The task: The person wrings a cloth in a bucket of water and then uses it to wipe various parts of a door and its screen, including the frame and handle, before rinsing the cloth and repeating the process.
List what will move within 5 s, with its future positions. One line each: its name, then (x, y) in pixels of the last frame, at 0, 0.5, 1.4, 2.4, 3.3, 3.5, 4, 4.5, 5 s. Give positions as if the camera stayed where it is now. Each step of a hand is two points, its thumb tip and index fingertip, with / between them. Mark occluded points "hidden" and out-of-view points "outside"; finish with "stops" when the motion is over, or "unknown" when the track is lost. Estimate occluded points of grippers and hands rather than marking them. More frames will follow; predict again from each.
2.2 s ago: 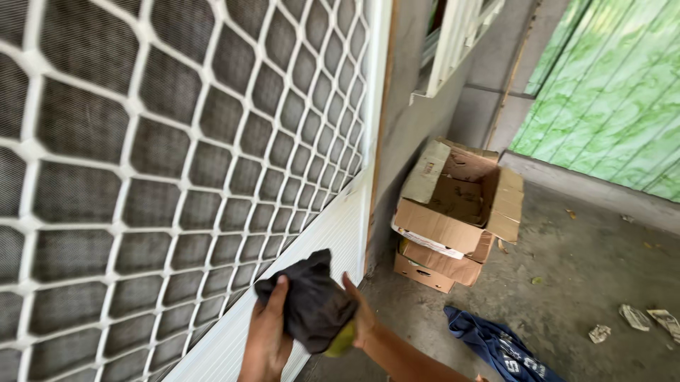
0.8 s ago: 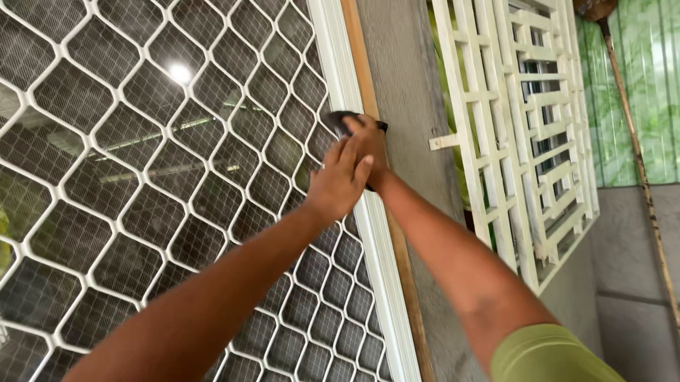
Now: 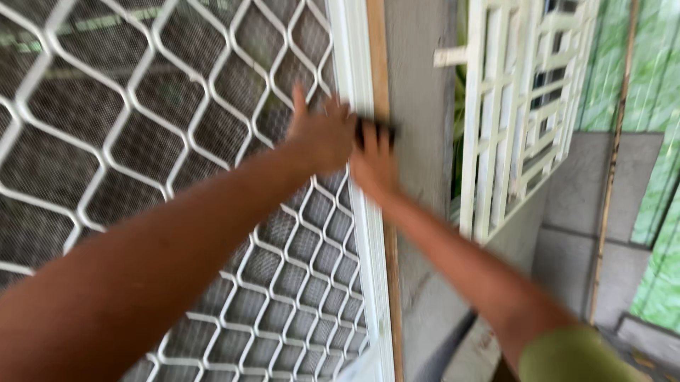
dark grey cloth with green trim: (372, 133) (378, 178) (388, 256) (376, 337) (365, 305) (349, 298) (337, 329) (329, 359) (307, 353)

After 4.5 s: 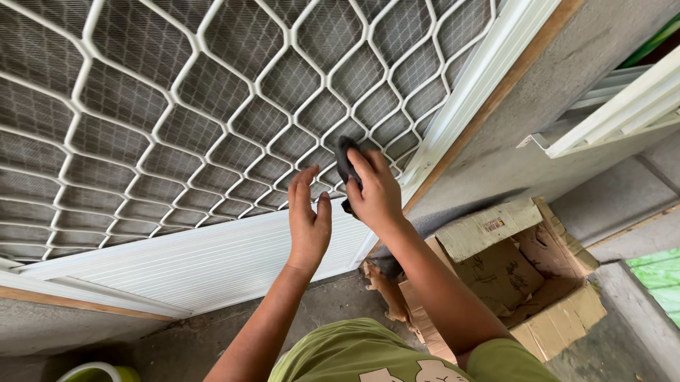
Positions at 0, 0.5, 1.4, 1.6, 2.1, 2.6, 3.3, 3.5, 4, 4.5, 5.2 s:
dark grey cloth with green trim: (348, 159) (327, 142) (451, 73) (415, 55) (445, 6) (445, 66) (485, 195) (466, 215) (433, 251) (435, 235) (428, 246)
left hand: (324, 195)/(316, 167) (317, 195)/(320, 174) (337, 194)/(346, 178) (344, 196)/(356, 183) (346, 200)/(359, 191) (341, 203)/(356, 195) (420, 218)/(416, 179) (424, 250)/(420, 208) (395, 242)/(398, 224) (385, 249)/(397, 232) (398, 229)/(404, 234)
right hand: (350, 176)/(348, 147) (332, 165)/(329, 135) (446, 87)/(465, 53) (406, 76)/(427, 42) (440, 24)/outside (452, 62)/(468, 38) (526, 192)/(495, 165) (499, 202)/(469, 181) (488, 252)/(489, 235) (495, 237)/(486, 228) (462, 232)/(466, 225)

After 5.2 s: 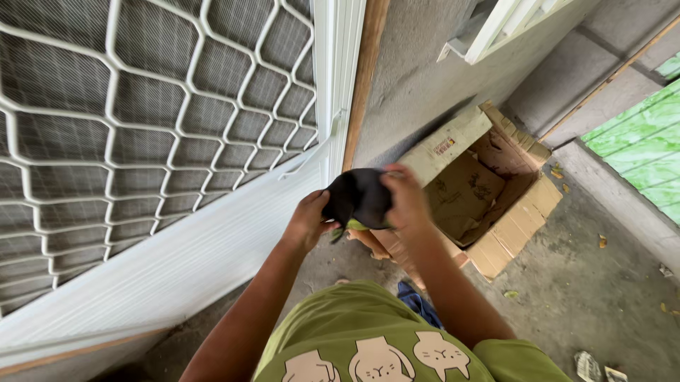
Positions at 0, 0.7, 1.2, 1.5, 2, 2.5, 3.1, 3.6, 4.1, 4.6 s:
dark grey cloth with green trim: (359, 198) (360, 187) (352, 173) (341, 177) (325, 192) (372, 169) (364, 176) (361, 175) (350, 173) (357, 167)
left hand: (325, 190)/(335, 193) (372, 185)/(369, 176) (327, 199)/(329, 188) (315, 212)/(320, 204) (307, 208)/(314, 201) (324, 214)/(331, 206) (329, 206)/(335, 201) (335, 207)/(341, 201) (328, 201)/(319, 183) (331, 205)/(321, 187)
right hand: (388, 175)/(390, 167) (380, 182)/(370, 169) (366, 147)/(350, 149) (343, 147)/(342, 147) (327, 176)/(331, 171) (377, 167)/(389, 152) (373, 183)/(369, 162) (371, 183)/(370, 158) (362, 174)/(352, 151) (370, 170)/(358, 148)

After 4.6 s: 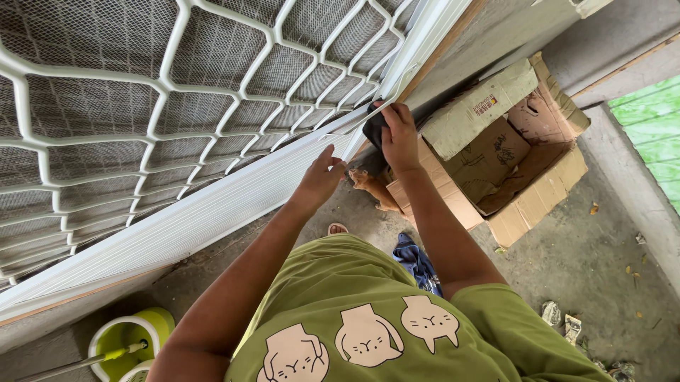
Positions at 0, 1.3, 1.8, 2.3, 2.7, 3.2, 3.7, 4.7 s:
dark grey cloth with green trim: (374, 124) (349, 154) (361, 177) (349, 163) (336, 180) (360, 173) (349, 174) (358, 131)
left hand: (344, 166)/(331, 146) (322, 170)/(321, 159) (347, 172)/(333, 156) (346, 161)/(341, 154) (330, 161)/(332, 153) (326, 172)/(336, 167) (345, 175)/(337, 148) (363, 133)/(364, 109)
right hand: (388, 127)/(376, 102) (357, 142)/(360, 121) (382, 151)/(366, 143) (361, 174)/(362, 150) (372, 164)/(360, 152) (384, 131)/(376, 137) (366, 125)/(368, 118) (363, 101)/(364, 92)

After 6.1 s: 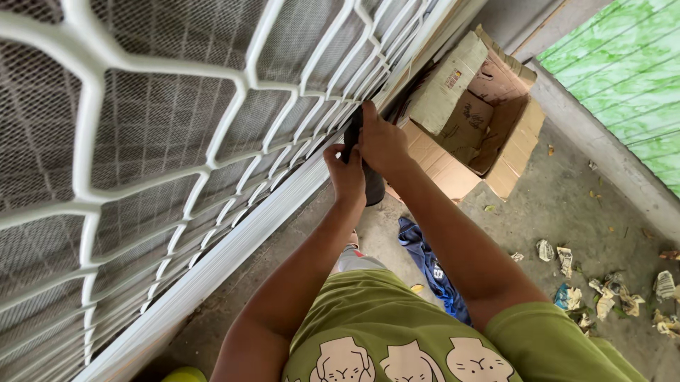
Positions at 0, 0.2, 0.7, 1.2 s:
dark grey cloth with green trim: (359, 149) (358, 148) (338, 162) (317, 182)
left hand: (355, 147)/(344, 147) (354, 148)/(343, 148) (335, 164)/(324, 164) (314, 184)/(304, 183)
right hand: (360, 131)/(368, 110) (361, 132)/(367, 106) (343, 148)/(339, 130) (320, 169)/(312, 156)

